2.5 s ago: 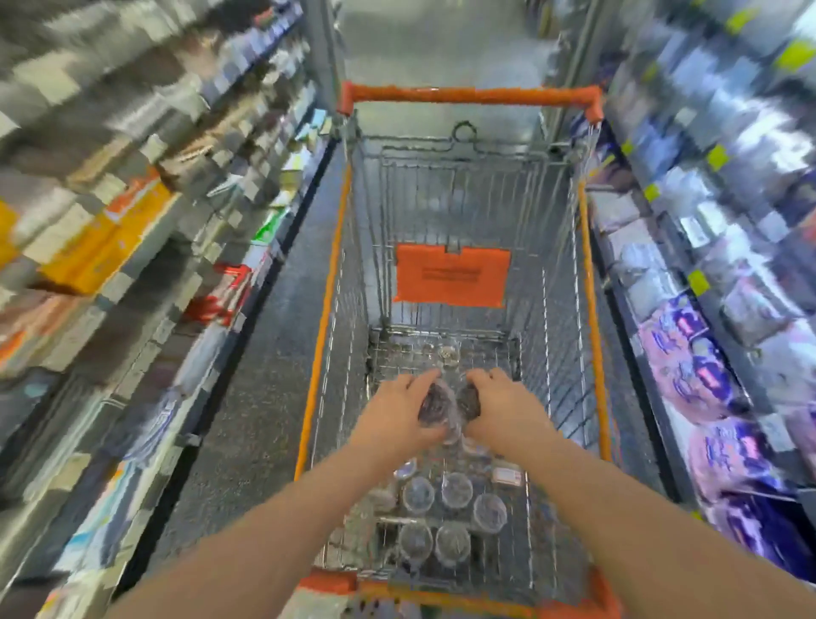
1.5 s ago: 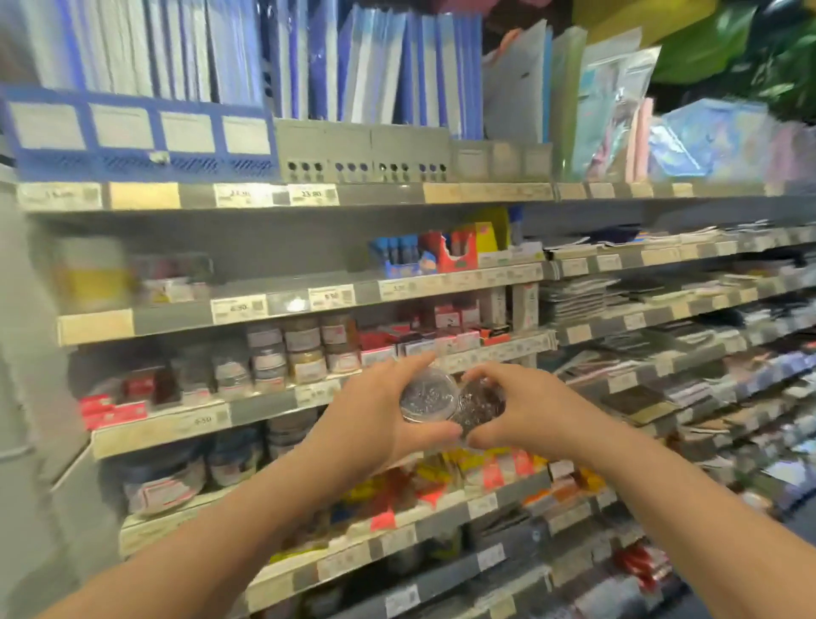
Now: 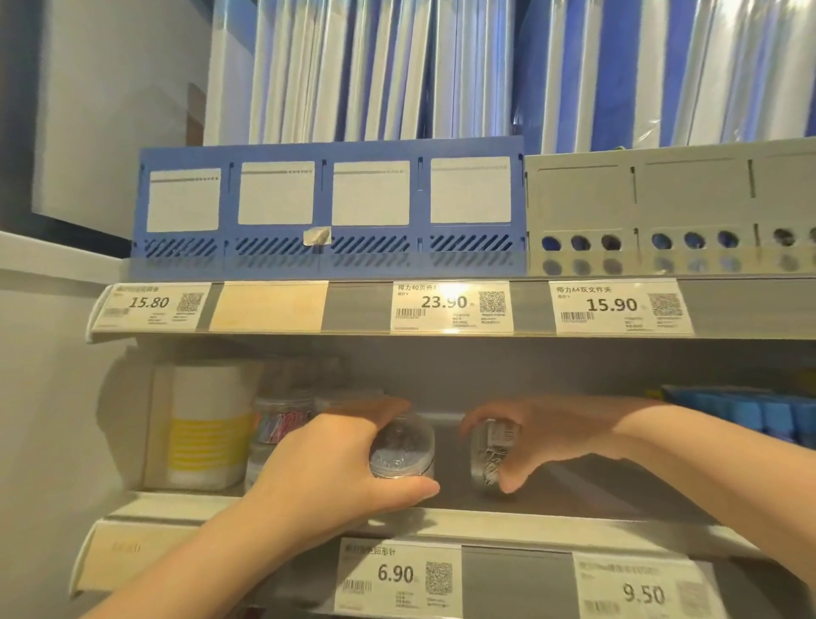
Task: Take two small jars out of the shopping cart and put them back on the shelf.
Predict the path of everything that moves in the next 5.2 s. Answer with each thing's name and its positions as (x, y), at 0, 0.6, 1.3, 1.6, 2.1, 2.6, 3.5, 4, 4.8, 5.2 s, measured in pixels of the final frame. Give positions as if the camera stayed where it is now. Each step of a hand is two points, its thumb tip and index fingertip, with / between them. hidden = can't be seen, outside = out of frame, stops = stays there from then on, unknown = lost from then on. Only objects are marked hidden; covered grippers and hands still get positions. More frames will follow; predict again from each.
small clear jar of paper clips: (495, 453) (452, 461) (410, 429) (408, 431) (407, 427) (408, 424) (413, 431) stops
small clear jar of paper clips: (402, 449) (393, 447) (373, 443) (375, 445) (379, 441) (375, 444) (388, 400) (419, 392) (417, 403) (420, 405)
left hand: (438, 484)/(420, 391) (425, 483)/(411, 386) (408, 491)/(405, 391) (408, 498)/(404, 402) (402, 507)/(402, 403) (410, 492)/(404, 390) (418, 439)/(369, 361) (379, 400)/(370, 386) (370, 397)/(380, 369) (374, 384)/(378, 364)
right hand: (492, 487)/(449, 433) (448, 465)/(449, 425) (417, 445)/(408, 411) (418, 446)/(411, 410) (405, 444)/(411, 399) (404, 436)/(409, 393) (384, 451)/(363, 374) (408, 404)/(420, 365) (407, 425)/(415, 378) (408, 425)/(421, 377)

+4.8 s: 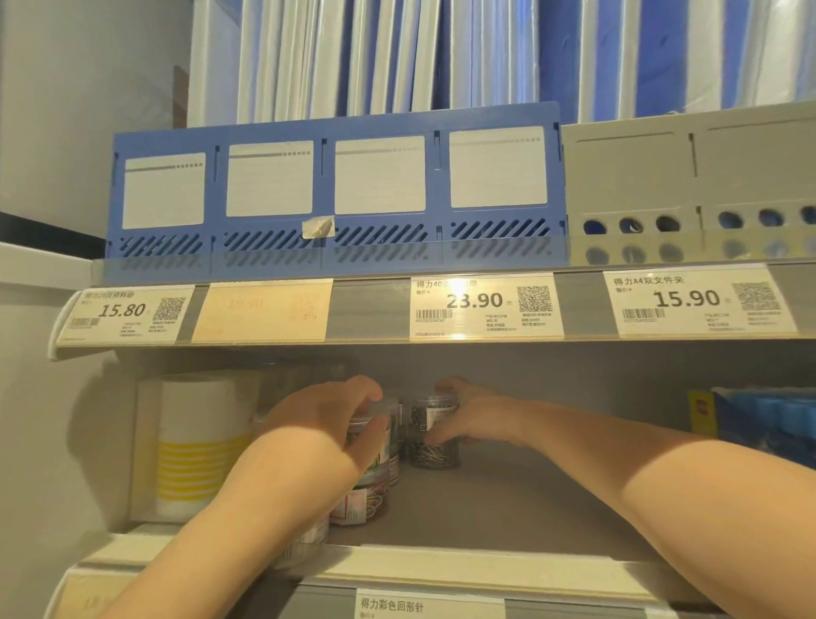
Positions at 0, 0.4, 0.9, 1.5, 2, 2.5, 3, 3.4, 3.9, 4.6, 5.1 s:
left hand: (385, 414)/(394, 379) (388, 397)/(392, 373) (389, 401)/(391, 380) (397, 397)/(399, 363) (702, 552)/(670, 487) unknown
right hand: (423, 437)/(430, 384) (424, 437)/(436, 383) (422, 437)/(436, 382) (451, 414)/(466, 401) (761, 531)/(744, 559) unknown

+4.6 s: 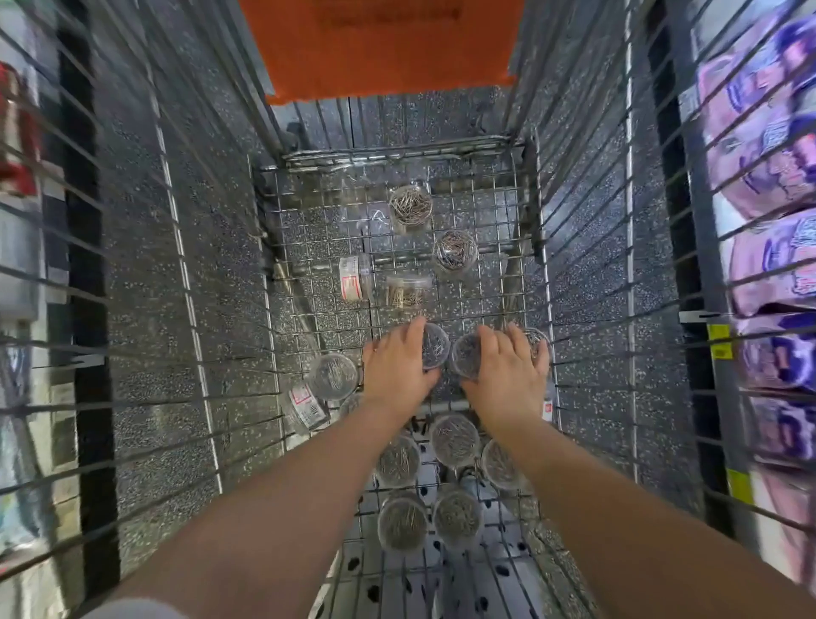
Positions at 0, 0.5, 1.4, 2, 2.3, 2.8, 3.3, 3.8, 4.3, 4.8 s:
small clear jar of paper clips: (472, 355) (479, 335) hidden hidden hidden hidden hidden hidden hidden hidden
left hand: (440, 366)/(422, 315) (448, 366)/(415, 296) unknown
right hand: (462, 370)/(486, 313) (450, 362)/(499, 296) unknown

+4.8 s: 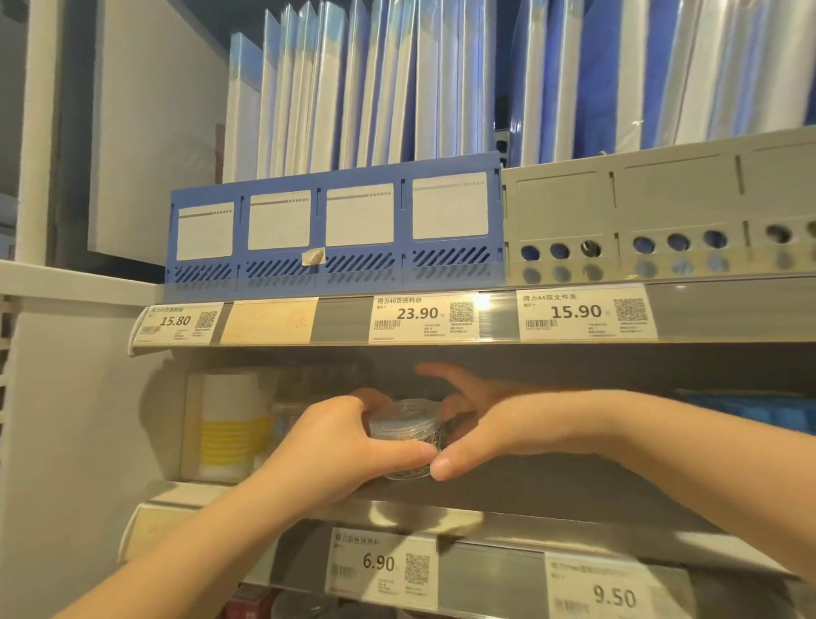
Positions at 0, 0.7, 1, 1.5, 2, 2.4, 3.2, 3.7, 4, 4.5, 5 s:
small clear jar of paper clips: (407, 437) (421, 400) (416, 413) (422, 415) (422, 415) (422, 415) hidden hidden hidden hidden hidden
left hand: (437, 444)/(400, 399) (371, 415)/(374, 412) (340, 430)/(346, 423) (343, 431)/(351, 429) (460, 464)/(461, 444) unknown
right hand: (427, 470)/(406, 367) (404, 416)/(424, 370) (397, 429)/(426, 372) (406, 425)/(431, 361) (523, 444)/(504, 423) unknown

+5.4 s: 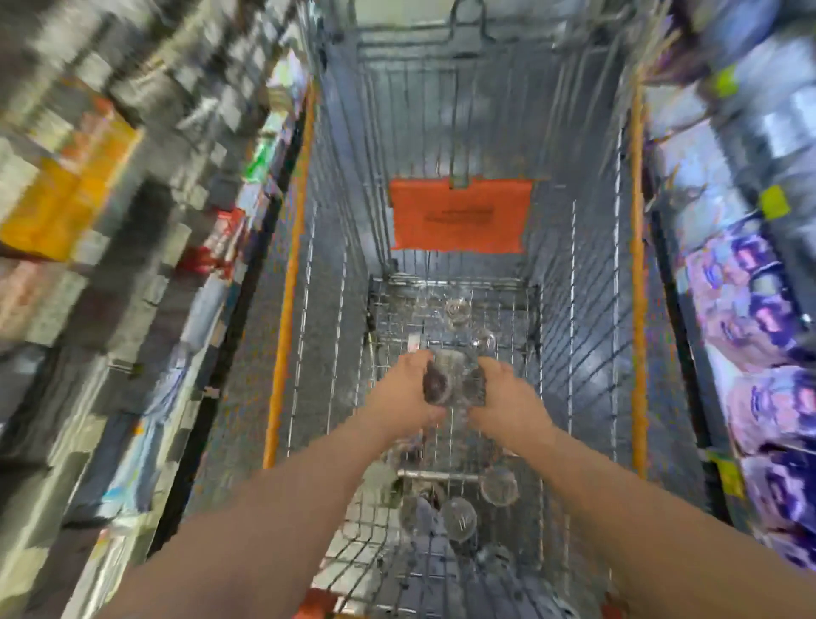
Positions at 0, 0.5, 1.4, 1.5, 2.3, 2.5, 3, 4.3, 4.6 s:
small clear jar of paper clips: (441, 379) (394, 270) hidden hidden hidden hidden hidden hidden hidden
small clear jar of paper clips: (471, 383) (523, 270) hidden hidden hidden hidden hidden hidden hidden
left hand: (451, 409)/(436, 369) (459, 302)/(391, 229) unknown
right hand: (470, 403)/(470, 376) (468, 313)/(488, 238) unknown

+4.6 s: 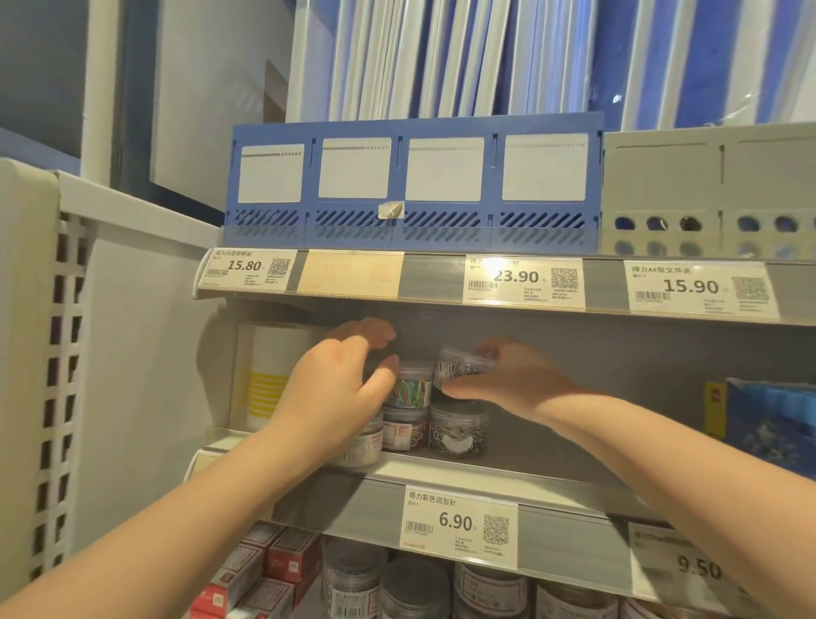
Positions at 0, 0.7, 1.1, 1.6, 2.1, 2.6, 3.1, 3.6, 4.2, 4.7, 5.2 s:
small clear jar of paper clips: (464, 371) (460, 387) (460, 387) (464, 392) (464, 392) (464, 392) hidden hidden hidden hidden hidden
left hand: (391, 347)/(374, 350) (380, 368)/(356, 388) (383, 369)/(367, 376) (428, 375)/(429, 346) outside unknown
right hand: (440, 380)/(468, 342) (439, 413)/(464, 364) (438, 412)/(463, 362) (480, 374)/(490, 363) outside unknown

